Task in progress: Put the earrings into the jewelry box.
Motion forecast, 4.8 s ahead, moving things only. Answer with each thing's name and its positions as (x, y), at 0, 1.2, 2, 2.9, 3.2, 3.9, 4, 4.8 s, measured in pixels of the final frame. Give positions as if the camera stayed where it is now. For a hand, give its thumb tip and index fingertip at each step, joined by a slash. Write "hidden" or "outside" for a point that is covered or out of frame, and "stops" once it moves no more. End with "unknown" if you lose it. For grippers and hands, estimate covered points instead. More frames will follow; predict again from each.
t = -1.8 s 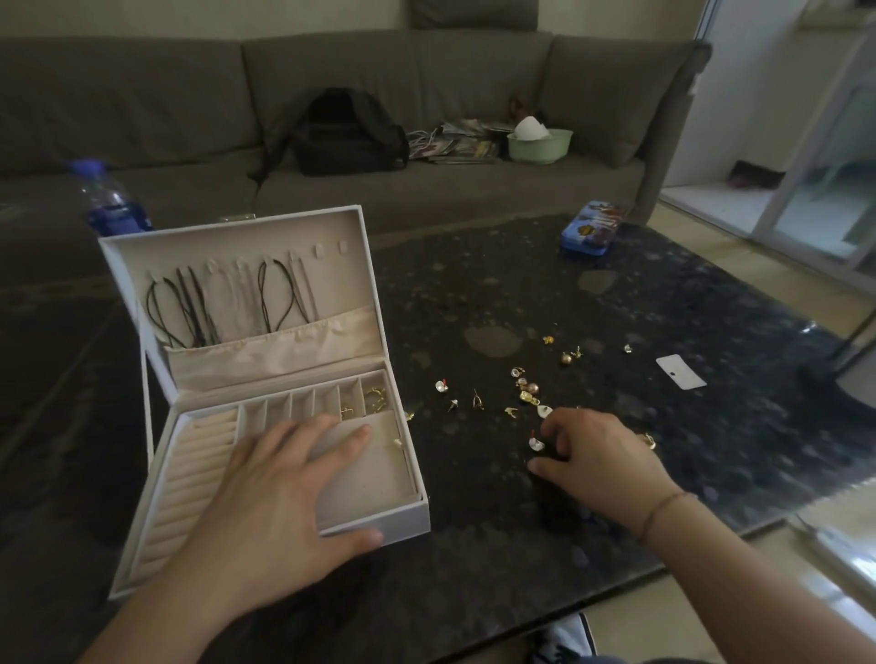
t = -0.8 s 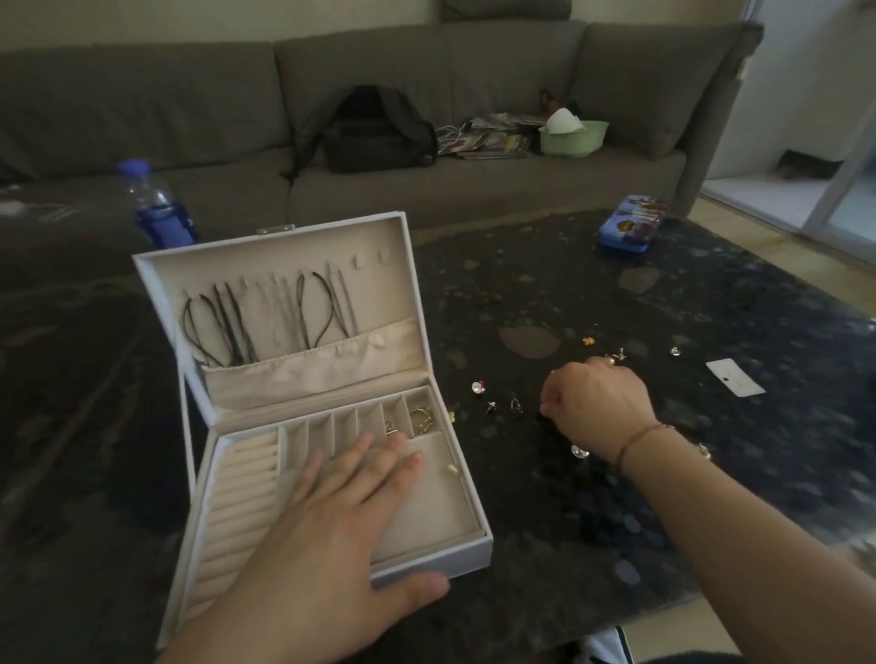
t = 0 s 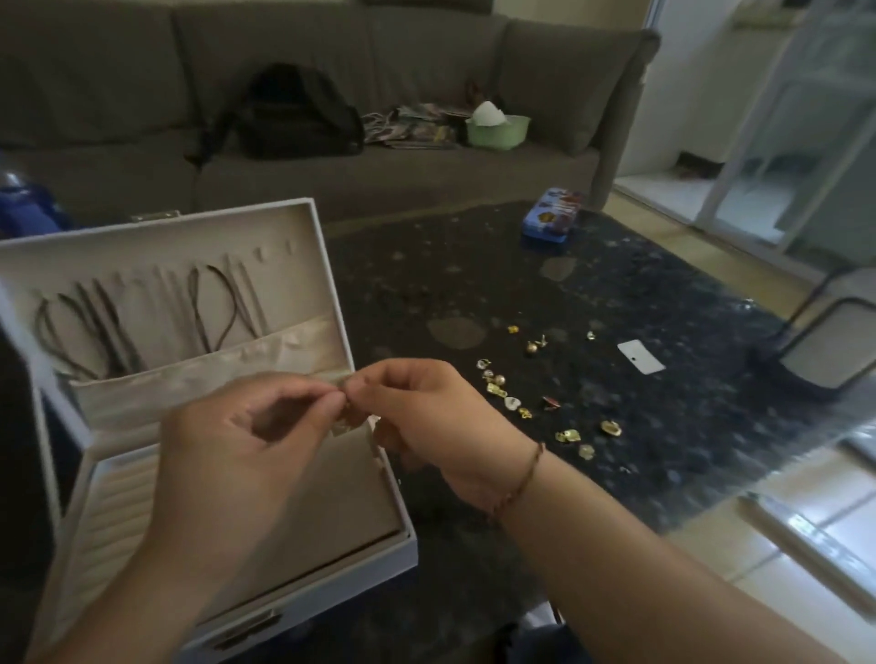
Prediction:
gold V-shaped earring: (341, 387) (488, 366) hidden (460, 342) (462, 342) (280, 414) (243, 429) (270, 449)
gold V-shaped earring: (542, 341) (542, 341) (542, 341) hidden hidden (315, 387) (293, 405) hidden
left hand: (344, 400)/(347, 383) (492, 357)/(495, 358) (454, 343)/(463, 335) (421, 312)/(467, 332) (443, 323)/(472, 333) (282, 432)/(281, 416) (250, 437)/(247, 429) (246, 431)/(258, 433)
right hand: (344, 384)/(336, 397) (574, 455)/(582, 442) (508, 406)/(514, 392) (536, 349)/(521, 332) (553, 345)/(532, 337) (321, 394)/(311, 390) (302, 407)/(288, 403) (364, 332)/(346, 314)

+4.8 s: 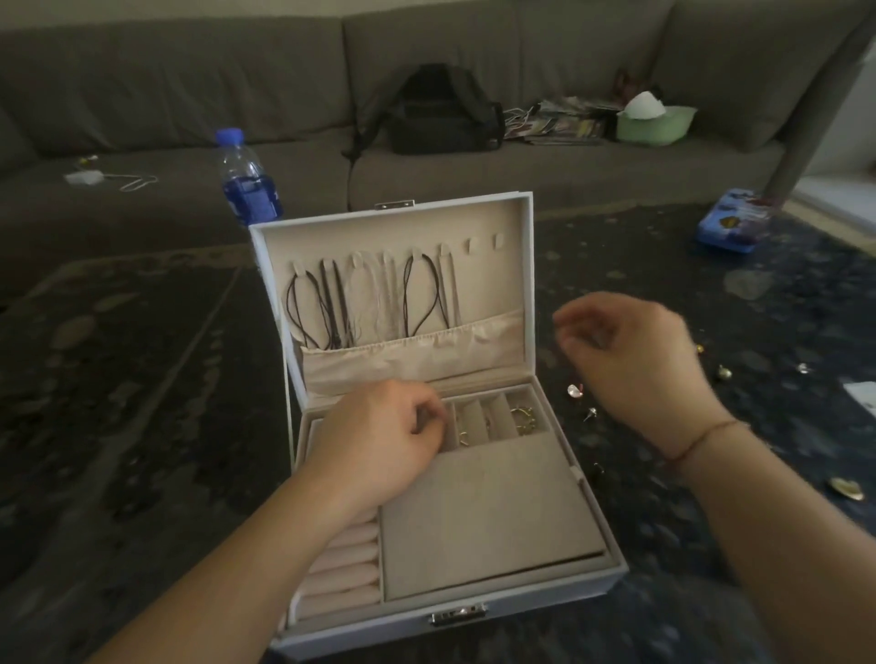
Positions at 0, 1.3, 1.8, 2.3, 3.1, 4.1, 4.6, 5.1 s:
small gold ornate stud earring: (698, 348) (698, 348) (676, 347) (633, 346) (492, 427) (607, 462) stops
small pearl stud earring: (802, 367) hidden hidden (684, 356) (529, 399) (659, 471) stops
white flower earring: hidden hidden hidden hidden hidden (549, 423) (594, 416) (651, 407)
left hand: (443, 417)/(453, 421) (694, 348)/(702, 324) (711, 346)/(719, 341) (628, 343)/(640, 335) (486, 424)/(496, 422) (574, 390)/(589, 384) (575, 421)/(587, 417) (651, 412)/(653, 399)
right hand: (566, 336)/(550, 315) (798, 358)/(801, 348) (812, 358)/(805, 342) (704, 378)/(689, 346) (540, 417)/(539, 381) (662, 456)/(652, 451) (693, 429)/(672, 424) (660, 471)/(646, 437)

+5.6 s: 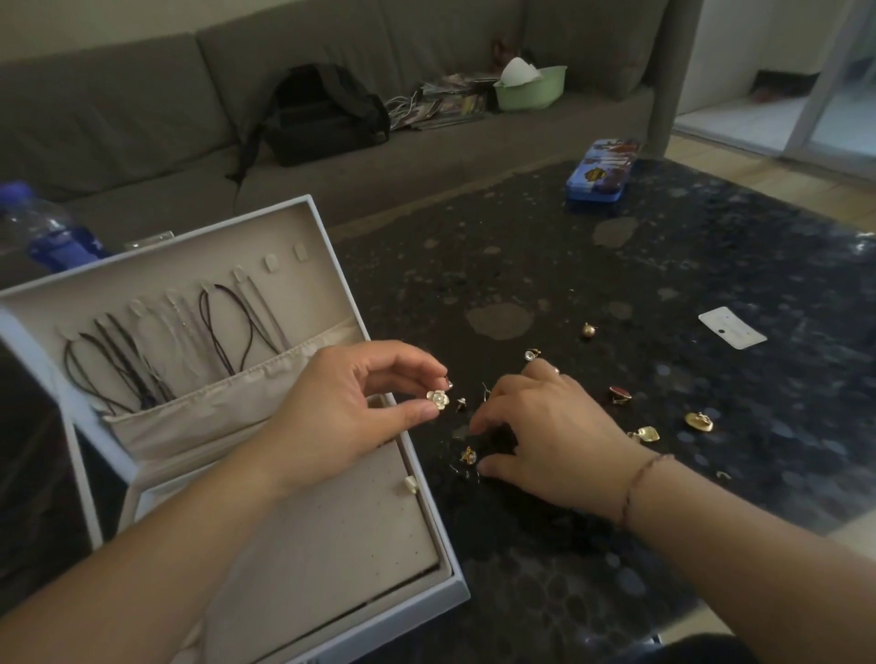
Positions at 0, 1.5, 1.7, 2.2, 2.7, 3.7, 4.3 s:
white flower earring: (438, 398) (572, 495) (582, 505) (578, 495) (581, 501) (549, 501) (549, 501)
white flower earring: hidden (629, 479) (627, 484) (615, 479) (601, 484) (571, 494) (571, 494)
rose-gold ball earring: (554, 372) (554, 372) (554, 372) (554, 372) (554, 372) hidden (534, 364)
left hand: (439, 409)/(450, 373) (579, 506)/(604, 479) (588, 510)/(614, 489) (584, 504)/(610, 472) (599, 486)/(602, 463) (543, 377)/(548, 357) (530, 364)/(549, 353)
right hand: (463, 456)/(455, 415) (634, 461)/(626, 456) (628, 493)/(615, 462) (614, 467)/(598, 469) (593, 470)/(586, 484) (601, 333)/(596, 324) (586, 328)/(567, 320)

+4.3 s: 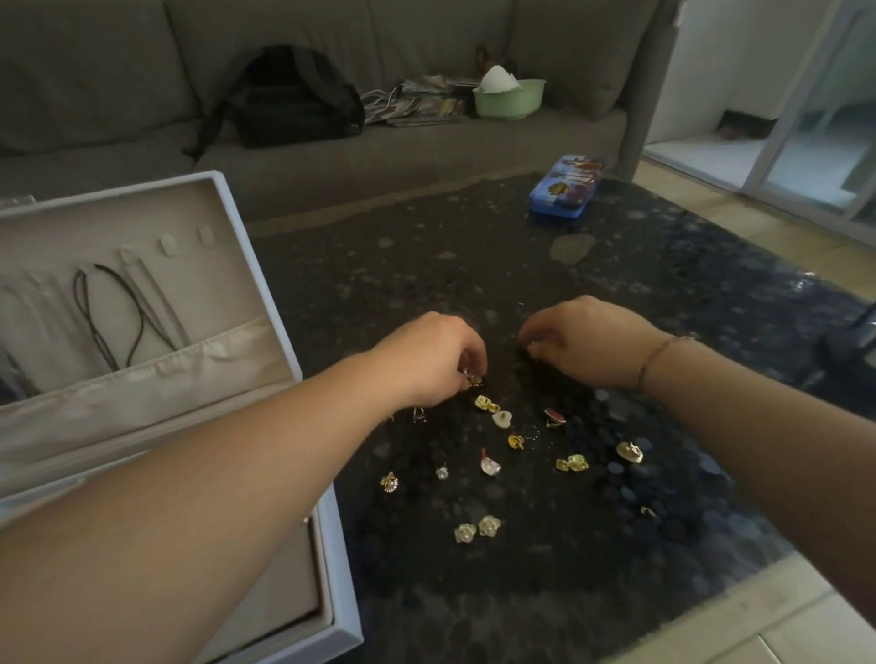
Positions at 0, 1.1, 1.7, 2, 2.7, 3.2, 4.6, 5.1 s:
rose-gold ball earring: hidden (148, 464) (167, 481) stops
rose-gold ball earring: (472, 379) hidden (165, 494) stops
gold crystal curved earring: (470, 371) (470, 371) (470, 371) (470, 371) (470, 371) hidden (261, 415) (164, 457)
gold crystal curved earring: (476, 384) (476, 384) (476, 384) (476, 384) (476, 384) (460, 383) (237, 423) (148, 462)
left hand: (467, 379)/(488, 368) (63, 570)/(128, 490) (45, 581)/(133, 506) (88, 554)/(163, 475) (294, 381)/(313, 374) (449, 389)/(472, 363) (190, 420)/(252, 420) (101, 506)/(147, 479)
right hand: (528, 344)/(510, 335) (110, 468)/(117, 453) (245, 370)/(225, 370) (368, 356)/(351, 352) (502, 371)/(478, 364) (468, 382)/(462, 376) (223, 433)/(218, 412) (112, 490)/(113, 464)

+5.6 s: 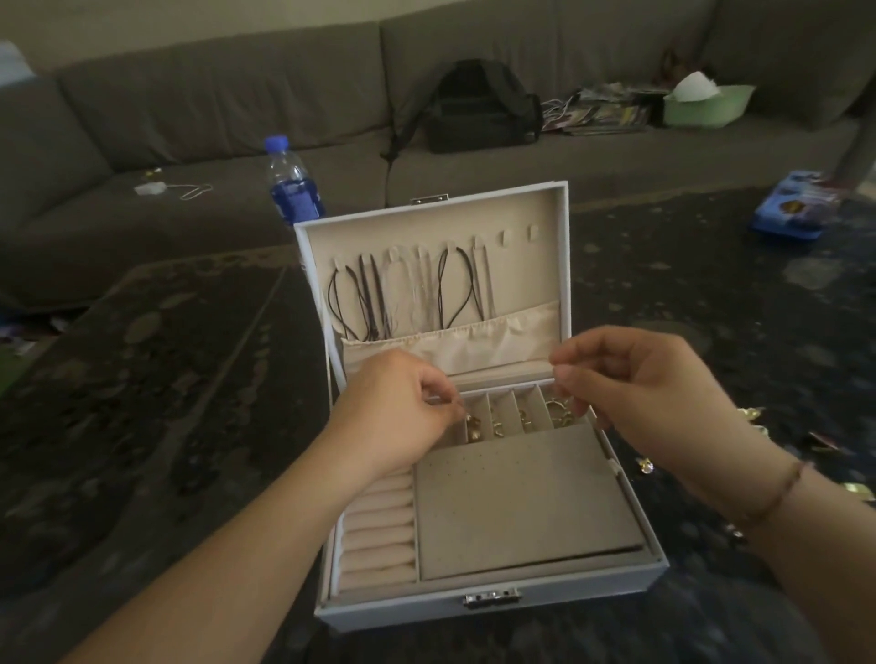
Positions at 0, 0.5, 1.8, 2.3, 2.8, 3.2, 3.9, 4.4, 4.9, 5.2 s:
gold dangling earring: (750, 413) (750, 413) (750, 413) (750, 413) (750, 413) (750, 413) (760, 430) (756, 430) (737, 429) (745, 429)
white heart earring: hidden hidden hidden (758, 432) (740, 425) (738, 437) (710, 433) stops
left hand: (470, 400)/(467, 403) (468, 413)/(459, 418) (769, 441)/(777, 435) (762, 414)/(777, 428) (741, 415)/(766, 413) (744, 449)/(777, 429) (757, 411)/(786, 406) (743, 413)/(775, 424) (733, 426)/(747, 418) (739, 427)/(748, 411)
right hand: (554, 367)/(547, 362) (578, 374)/(574, 370) outside outside outside outside outside outside (860, 499)/(834, 467) (850, 478)/(843, 483)

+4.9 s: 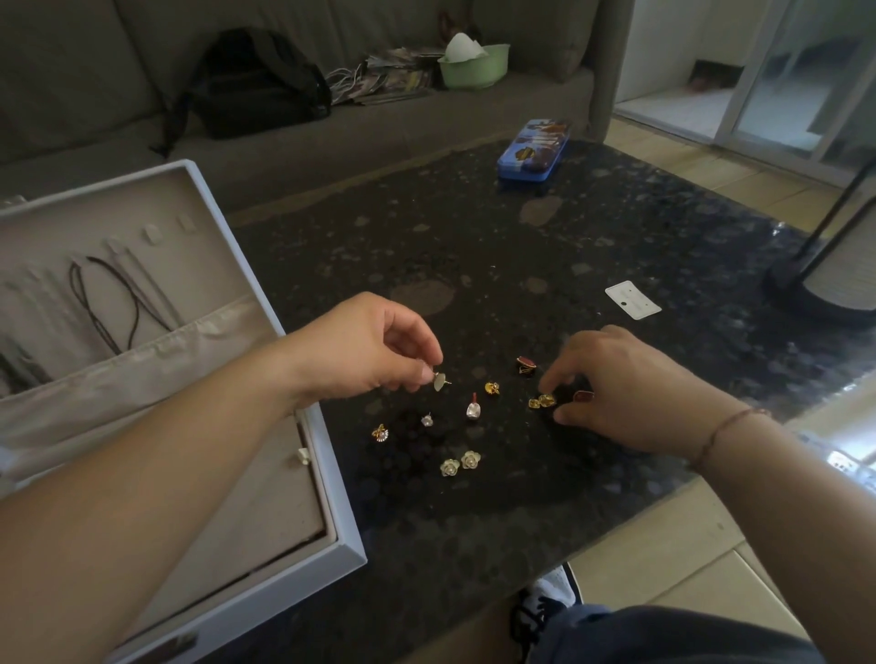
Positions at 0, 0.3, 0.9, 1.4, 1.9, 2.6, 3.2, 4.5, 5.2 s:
gold dangling earring: (435, 376) (441, 375) (277, 410) (116, 443) (114, 474) (111, 478) (108, 482) (108, 482) hidden
gold dangling earring: (542, 401) (536, 402) (418, 388) hidden hidden hidden (106, 493) (106, 493) hidden
red and gold oval earring: (583, 396) hidden hidden hidden hidden hidden hidden (536, 384) outside
left hand: (430, 375)/(441, 365) (432, 375)/(443, 357) (411, 404)/(419, 386) (112, 434)/(117, 423) (123, 451)/(114, 442) (126, 482)/(162, 457) (95, 476)/(119, 450) (497, 457)/(500, 432) outside
right hand: (543, 407)/(527, 384) (532, 392)/(532, 397) (406, 377)/(415, 393) (252, 332)/(256, 339) (246, 334)/(246, 341) (270, 333)/(268, 339) (301, 316)/(299, 322) (534, 386)/(534, 384) outside

